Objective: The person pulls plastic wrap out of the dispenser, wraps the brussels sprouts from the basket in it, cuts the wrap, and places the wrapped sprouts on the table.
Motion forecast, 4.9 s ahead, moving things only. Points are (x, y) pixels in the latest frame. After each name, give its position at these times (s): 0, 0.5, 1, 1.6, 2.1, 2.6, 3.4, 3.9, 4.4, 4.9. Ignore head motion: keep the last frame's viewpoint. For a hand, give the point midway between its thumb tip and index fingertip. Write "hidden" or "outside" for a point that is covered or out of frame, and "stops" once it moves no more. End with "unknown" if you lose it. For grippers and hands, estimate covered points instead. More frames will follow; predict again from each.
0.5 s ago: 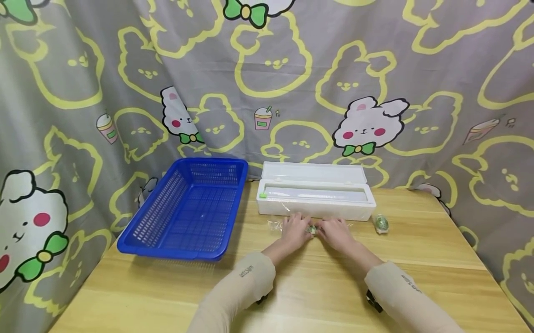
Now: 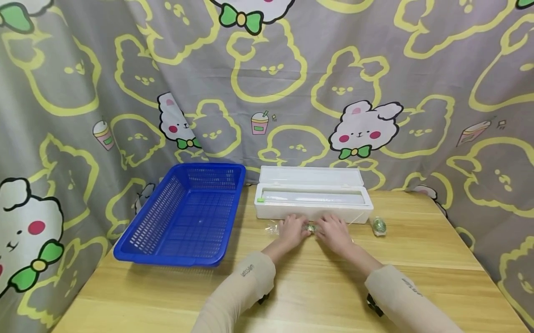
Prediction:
clear plastic wrap sheet: (311, 225) (309, 226) (305, 230) (304, 229) (295, 228) stops
left hand: (311, 231) (307, 230) (283, 201) (267, 194) (269, 197) (267, 201) (264, 198) (264, 199) (269, 199) (269, 200)
right hand: (316, 232) (315, 232) (316, 234) (315, 233) (287, 211) (262, 209) (261, 217) (263, 213) (284, 207) (357, 210)

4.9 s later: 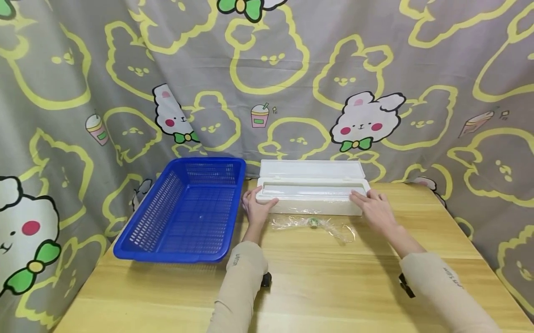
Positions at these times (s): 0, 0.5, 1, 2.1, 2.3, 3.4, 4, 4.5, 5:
clear plastic wrap sheet: (314, 223) (314, 223) (314, 223) (324, 229) (325, 230) (322, 229) (317, 230) (322, 229) (324, 228)
left hand: (270, 194) (270, 193) (271, 193) (280, 203) (280, 207) (275, 222) (279, 218) (311, 226) (312, 224)
right hand: (360, 203) (370, 203) (365, 200) (364, 206) (364, 215) (356, 230) (344, 228) (327, 232) (320, 226)

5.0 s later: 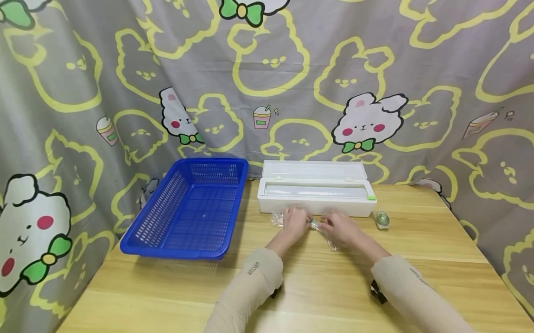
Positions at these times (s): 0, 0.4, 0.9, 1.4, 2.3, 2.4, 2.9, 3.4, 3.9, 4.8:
green brussels sprout: (314, 224) (314, 224) (315, 235) (313, 256) (309, 266) stops
clear plastic wrap sheet: (315, 226) (314, 225) (316, 238) (314, 270) (308, 282) (308, 282) (308, 281) (308, 255) (309, 251) (310, 255)
left hand: (313, 224) (314, 224) (317, 235) (313, 259) (311, 267) (311, 267) (310, 266) (310, 266) (312, 258) (314, 257)
right hand: (320, 226) (318, 226) (320, 241) (317, 265) (309, 284) (309, 285) (306, 287) (310, 271) (315, 258) (320, 258)

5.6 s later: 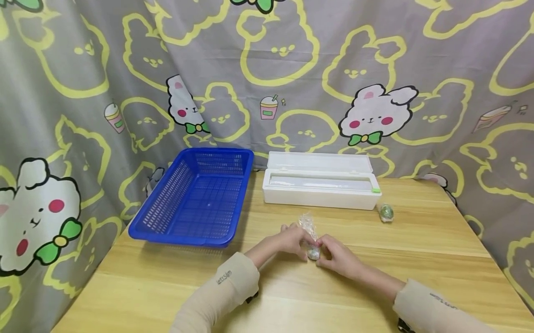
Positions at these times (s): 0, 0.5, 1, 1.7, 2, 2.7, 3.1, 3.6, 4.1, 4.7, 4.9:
green brussels sprout: (314, 253) (312, 255) (312, 250) (314, 245) (315, 244) (314, 243) (314, 243) (315, 242) (321, 245) (325, 243) (325, 241)
clear plastic wrap sheet: (311, 242) (312, 241) (315, 240) (315, 238) (315, 238) (315, 238) (314, 238) (315, 239) (322, 242) stops
left hand: (312, 256) (309, 248) (311, 250) (310, 243) (315, 244) (313, 248) (313, 248) (316, 246) (319, 246) (322, 240) (323, 237)
right hand: (316, 258) (314, 259) (315, 250) (319, 242) (319, 241) (325, 239) (319, 244) (317, 246) (323, 245) (327, 246) (327, 245)

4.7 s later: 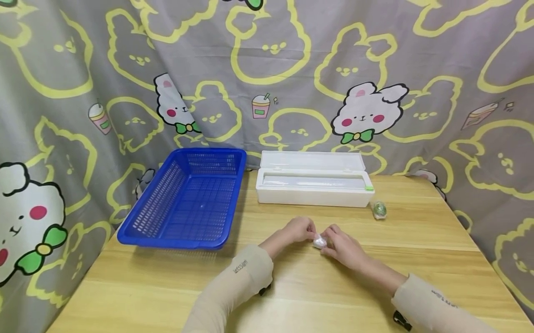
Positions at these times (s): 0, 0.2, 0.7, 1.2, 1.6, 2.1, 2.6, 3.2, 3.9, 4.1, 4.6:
green brussels sprout: (320, 242) (319, 240) (321, 236) (320, 231) (318, 234) (317, 239) (317, 239) (316, 239) (317, 243) (317, 242) (343, 236)
clear plastic wrap sheet: (320, 241) (319, 240) (321, 236) (320, 231) (318, 234) (317, 239) (317, 239) (316, 239) (317, 243) (317, 242) (343, 236)
left hand: (317, 239) (318, 236) (319, 238) (320, 230) (321, 239) (318, 244) (317, 244) (318, 245) (312, 242) (307, 240) (297, 238)
right hand: (322, 245) (322, 244) (322, 236) (325, 234) (325, 240) (321, 246) (318, 246) (316, 244) (318, 245) (319, 246) (343, 241)

